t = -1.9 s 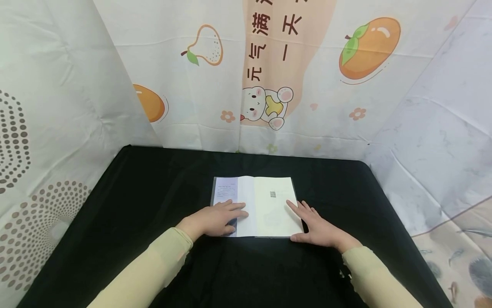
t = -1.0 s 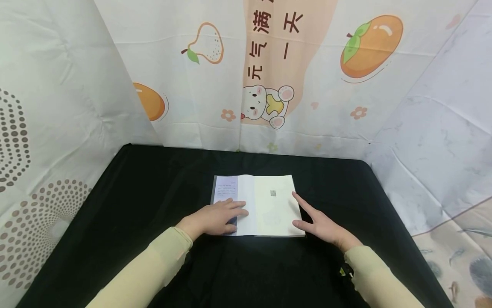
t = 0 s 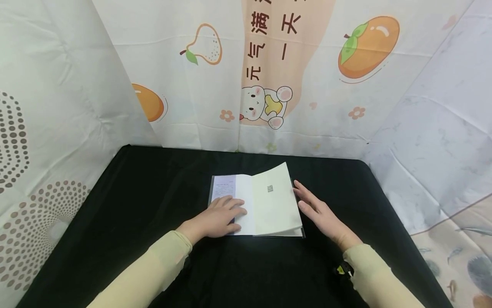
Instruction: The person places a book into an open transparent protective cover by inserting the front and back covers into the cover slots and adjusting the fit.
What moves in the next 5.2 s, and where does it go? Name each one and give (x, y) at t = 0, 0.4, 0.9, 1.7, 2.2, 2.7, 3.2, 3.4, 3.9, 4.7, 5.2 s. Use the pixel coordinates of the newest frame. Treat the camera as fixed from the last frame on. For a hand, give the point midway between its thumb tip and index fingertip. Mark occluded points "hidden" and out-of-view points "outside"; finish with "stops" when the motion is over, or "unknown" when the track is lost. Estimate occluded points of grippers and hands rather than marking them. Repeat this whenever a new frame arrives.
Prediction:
paperback book with lavender cover: (255, 204) (253, 204) (250, 202) (249, 203) (248, 203) (247, 203) (245, 203) (244, 202) (240, 203) stops
transparent plastic book cover: (212, 198) (209, 200) (205, 201) (204, 203) (202, 203) (202, 203) (202, 203) (202, 203) (281, 195) stops
left hand: (247, 223) (250, 222) (265, 221) (264, 194) (263, 198) (257, 197) (247, 194) (242, 191) (230, 189) (216, 190) (210, 190)
right hand: (303, 195) (300, 192) (295, 189) (277, 187) (263, 191) (265, 191) (272, 209) (274, 216) (273, 223) stops

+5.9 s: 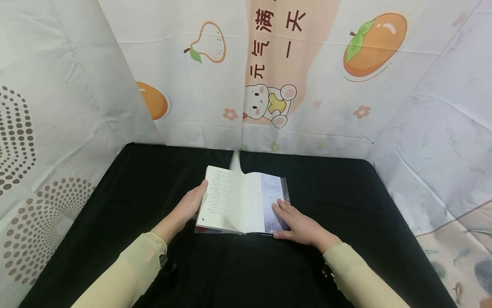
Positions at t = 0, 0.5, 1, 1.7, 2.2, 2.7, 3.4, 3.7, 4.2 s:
left hand: (211, 184) (212, 189) (210, 193) (206, 196) (207, 197) (206, 199) (232, 204) (249, 218) (263, 225)

